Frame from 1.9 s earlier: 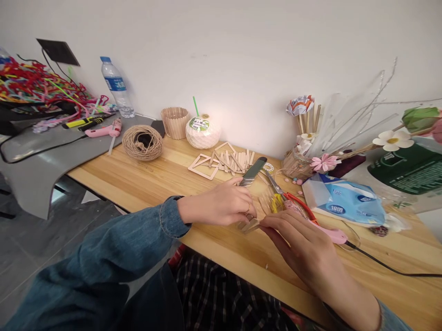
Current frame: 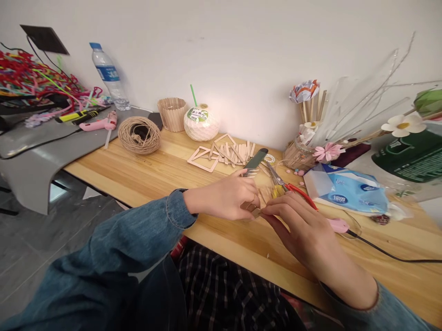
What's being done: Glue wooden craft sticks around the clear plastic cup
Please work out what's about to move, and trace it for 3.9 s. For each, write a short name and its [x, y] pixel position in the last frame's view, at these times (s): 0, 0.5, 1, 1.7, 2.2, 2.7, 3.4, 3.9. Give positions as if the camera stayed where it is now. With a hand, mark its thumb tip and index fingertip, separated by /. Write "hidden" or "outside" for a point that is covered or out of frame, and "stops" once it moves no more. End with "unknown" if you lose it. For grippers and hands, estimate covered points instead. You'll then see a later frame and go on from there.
clear plastic cup with craft sticks: [255, 198] [255, 194] [256, 199] [258, 202] [260, 204] [258, 202] [264, 206] [280, 186]
wooden craft stick: [257, 213] [258, 212] [258, 213] [256, 214] [257, 213] [256, 212] [259, 211] [271, 207]
left hand: [258, 218]/[251, 215] [259, 218]/[249, 217] [259, 220]/[251, 217] [255, 217]/[247, 214] [255, 215]/[247, 215] [253, 217]/[246, 217] [253, 213]/[248, 209] [277, 225]/[265, 206]
right hand: [268, 213]/[263, 216] [267, 212]/[266, 218] [261, 213]/[261, 215] [259, 210]/[263, 224] [259, 211]/[258, 219] [252, 213]/[260, 218] [255, 217]/[255, 198] [280, 220]/[314, 166]

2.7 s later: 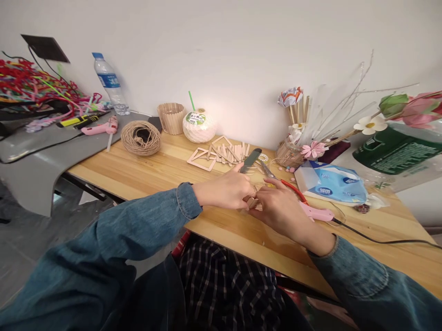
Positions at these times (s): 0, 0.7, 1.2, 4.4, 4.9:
clear plastic cup with craft sticks: [253, 195] [259, 197] [270, 176] [328, 245] [286, 210]
wooden craft stick: [251, 204] [254, 202] [262, 193] hidden hidden
left hand: [249, 208]/[243, 209] [249, 204]/[244, 200] [266, 206]/[257, 193] [255, 240]/[247, 256] [258, 225]/[263, 229]
right hand: [248, 205]/[256, 210] [251, 207]/[250, 191] [270, 203]/[296, 159] unknown

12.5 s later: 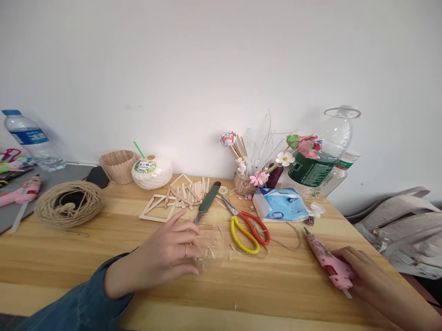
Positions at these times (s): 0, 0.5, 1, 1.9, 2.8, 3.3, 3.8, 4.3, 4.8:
clear plastic cup with craft sticks: [209, 246] [212, 244] [212, 244] [212, 244] [213, 240] [212, 238] [210, 238] [209, 237] [213, 235]
wooden craft stick: hidden hidden hidden [226, 280] [200, 279] [195, 275] [193, 271] [195, 270] [200, 261]
left hand: [199, 267]/[203, 261] [173, 201]/[176, 200] [179, 201]/[186, 202] [229, 275]/[236, 275] [190, 255]/[192, 261] [192, 260]/[192, 264] [194, 260]/[193, 263] stops

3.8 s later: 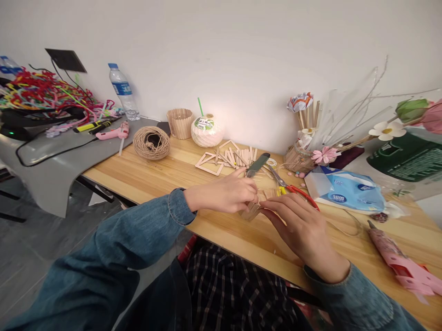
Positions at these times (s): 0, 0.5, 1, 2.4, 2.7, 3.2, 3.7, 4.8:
right hand: [264, 210]/[261, 205] [262, 210]/[260, 206] [259, 207]/[262, 211] [254, 210]/[262, 212] [256, 209]/[257, 204] [255, 209]/[255, 213] [255, 210]/[255, 215] [256, 211]/[255, 210]

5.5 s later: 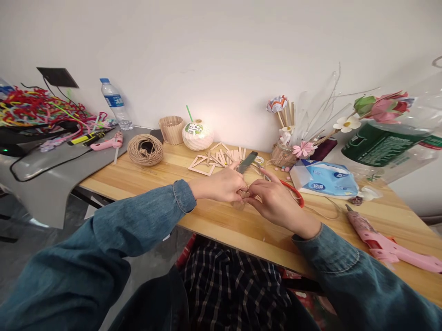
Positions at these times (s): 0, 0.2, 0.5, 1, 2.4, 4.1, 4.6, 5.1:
clear plastic cup with craft sticks: [246, 194] [246, 194] [248, 193] [252, 191] [258, 198] [246, 196] [247, 199] [269, 199]
pink hot glue gun: [380, 244] [380, 244] [380, 244] [380, 244] [380, 244] hidden hidden [348, 226]
left hand: [242, 199]/[235, 199] [244, 204]/[239, 200] [245, 208]/[241, 198] [247, 203]/[241, 199] [267, 223]/[261, 215] [252, 217]/[228, 168] [255, 209]/[253, 204] [266, 187]/[261, 186]
right hand: [245, 196]/[247, 201] [246, 200]/[247, 200] [246, 201]/[246, 203] [253, 196]/[253, 186] [277, 221]/[279, 177] unknown

